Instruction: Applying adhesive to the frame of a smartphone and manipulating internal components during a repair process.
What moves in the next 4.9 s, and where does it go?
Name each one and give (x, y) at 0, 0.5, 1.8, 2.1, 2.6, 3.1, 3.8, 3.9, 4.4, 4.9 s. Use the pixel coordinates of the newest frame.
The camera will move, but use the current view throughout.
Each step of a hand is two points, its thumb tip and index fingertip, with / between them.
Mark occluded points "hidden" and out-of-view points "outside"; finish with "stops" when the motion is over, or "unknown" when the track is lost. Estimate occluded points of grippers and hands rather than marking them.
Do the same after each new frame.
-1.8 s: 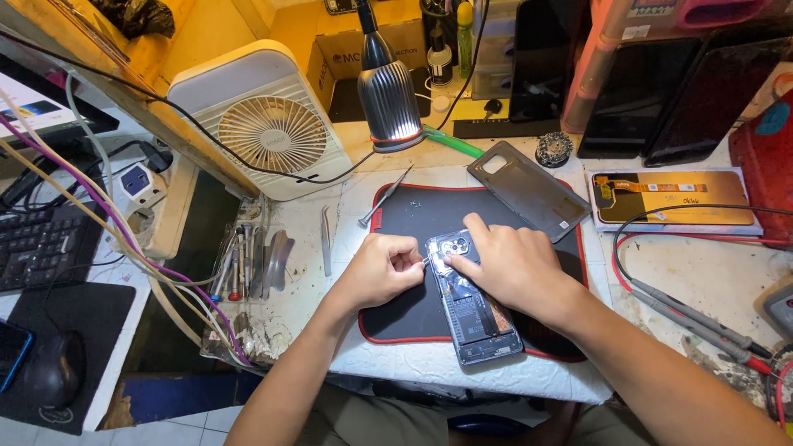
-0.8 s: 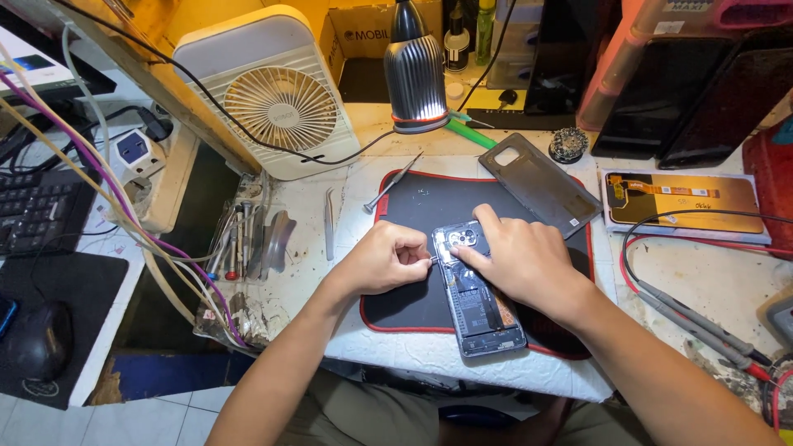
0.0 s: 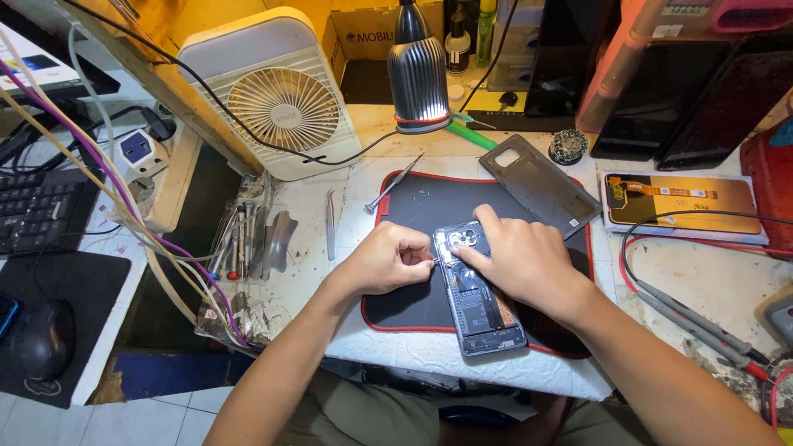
straight metal tweezers: (432, 260) (434, 259) (442, 292) (442, 294) (442, 294) (441, 289) stops
left hand: (428, 264)/(423, 271) (429, 263)/(422, 269) (439, 292)/(439, 300) (439, 295)/(439, 303) (440, 296)/(437, 305) (439, 289)/(437, 302) stops

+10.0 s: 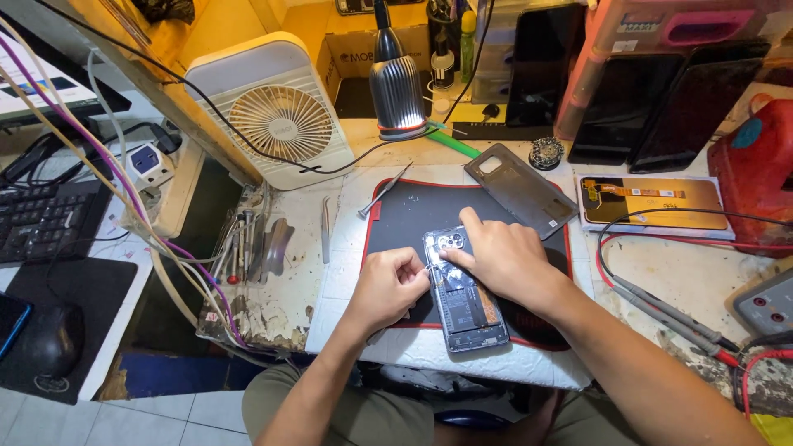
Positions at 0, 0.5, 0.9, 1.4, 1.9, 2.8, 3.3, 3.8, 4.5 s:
straight metal tweezers: (425, 270) (424, 267) (400, 298) (383, 311) (376, 292) (418, 277) stops
left hand: (427, 276)/(422, 285) (422, 272)/(421, 281) (414, 272)/(419, 276) (412, 281)/(406, 287) (386, 250)/(391, 246) (419, 286)/(429, 279) (424, 293)/(423, 299) stops
right hand: (446, 252)/(470, 228) (447, 252)/(470, 228) (444, 234)/(449, 222) (426, 287)/(449, 309) (460, 232)/(456, 239) (448, 255)/(455, 227) (451, 261)/(456, 227) stops

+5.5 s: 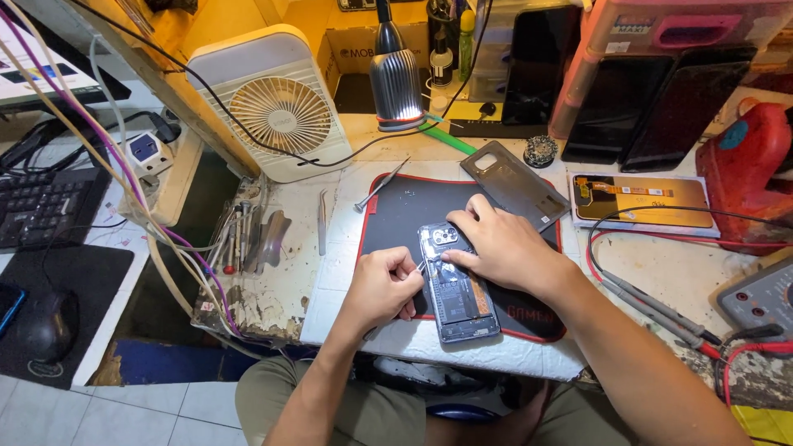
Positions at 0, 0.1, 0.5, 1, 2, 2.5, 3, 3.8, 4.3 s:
straight metal tweezers: (418, 269) (418, 268) (418, 269) (417, 267) (418, 264) (418, 265) (419, 261) (384, 251) (381, 247)
left hand: (418, 277)/(420, 287) (418, 278)/(422, 287) (418, 275)/(422, 287) (418, 274)/(422, 286) (419, 271)/(424, 282) (420, 271)/(424, 283) (420, 270)/(425, 283) (384, 251)/(395, 262) (380, 249)/(391, 259)
right hand: (447, 254)/(453, 221) (446, 253)/(453, 221) (447, 254)/(453, 221) (447, 254)/(452, 221) (448, 253)/(455, 222) (449, 254)/(454, 223) (448, 257)/(455, 223) (428, 265)/(422, 269) (427, 264)/(419, 279)

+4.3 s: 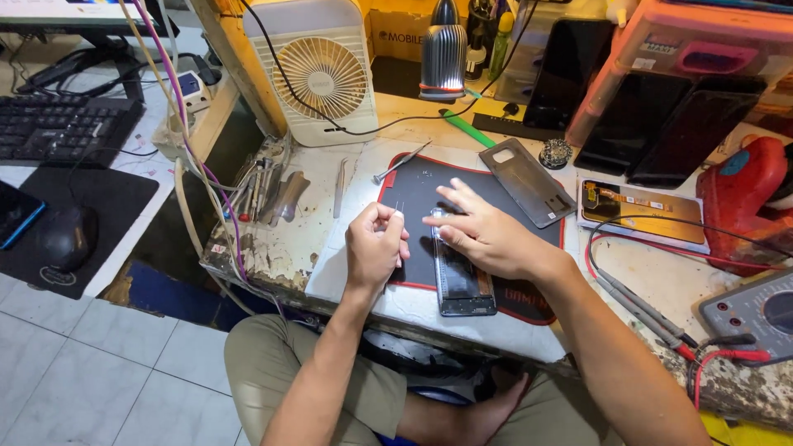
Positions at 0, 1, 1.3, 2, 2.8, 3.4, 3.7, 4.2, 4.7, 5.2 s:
opened smartphone with exposed internals: (462, 263) (464, 266) (466, 262) (476, 252) (481, 258) stops
straight metal tweezers: (399, 214) (435, 295) (448, 322) (403, 302) (412, 241) (416, 242) (416, 239) stops
left hand: (398, 216)/(407, 227) (417, 258)/(421, 253) (446, 326)/(448, 322) (406, 306)/(408, 310) (416, 249)/(419, 257) (417, 248)/(420, 258) (415, 244)/(419, 255) (418, 242)/(421, 254) stops
right hand: (444, 231)/(431, 249) (446, 251)/(443, 210) (451, 286)/(445, 211) (463, 322)/(438, 261) (426, 289)/(448, 232) (432, 288)/(443, 232) (431, 284)/(444, 235) (430, 285)/(439, 232) stops

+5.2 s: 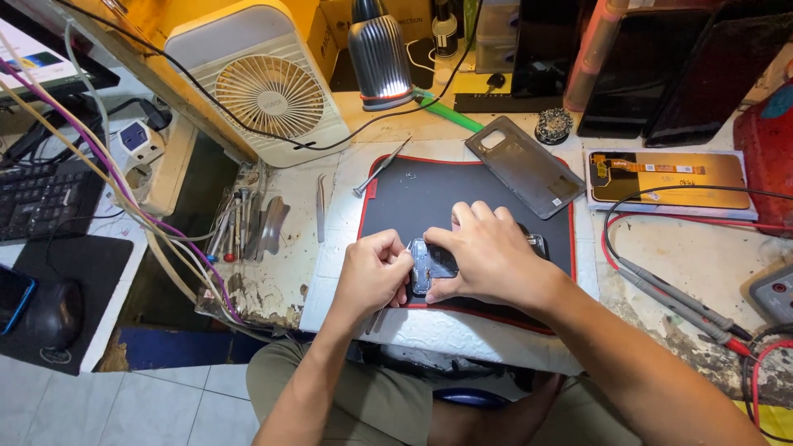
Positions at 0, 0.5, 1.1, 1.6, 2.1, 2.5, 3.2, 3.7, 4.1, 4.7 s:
straight metal tweezers: (405, 253) (405, 251) (407, 254) (408, 252) (408, 254) (407, 253) (409, 250) (378, 312) (376, 316) (362, 299)
right hand: (425, 302)/(428, 236) (425, 302)/(427, 237) (427, 299)/(428, 236) (428, 298)/(426, 236) (429, 297)/(425, 234) (428, 298)/(424, 233) (428, 297)/(425, 234) (425, 299)/(425, 235) (427, 299)/(427, 237) (425, 304)/(451, 239)

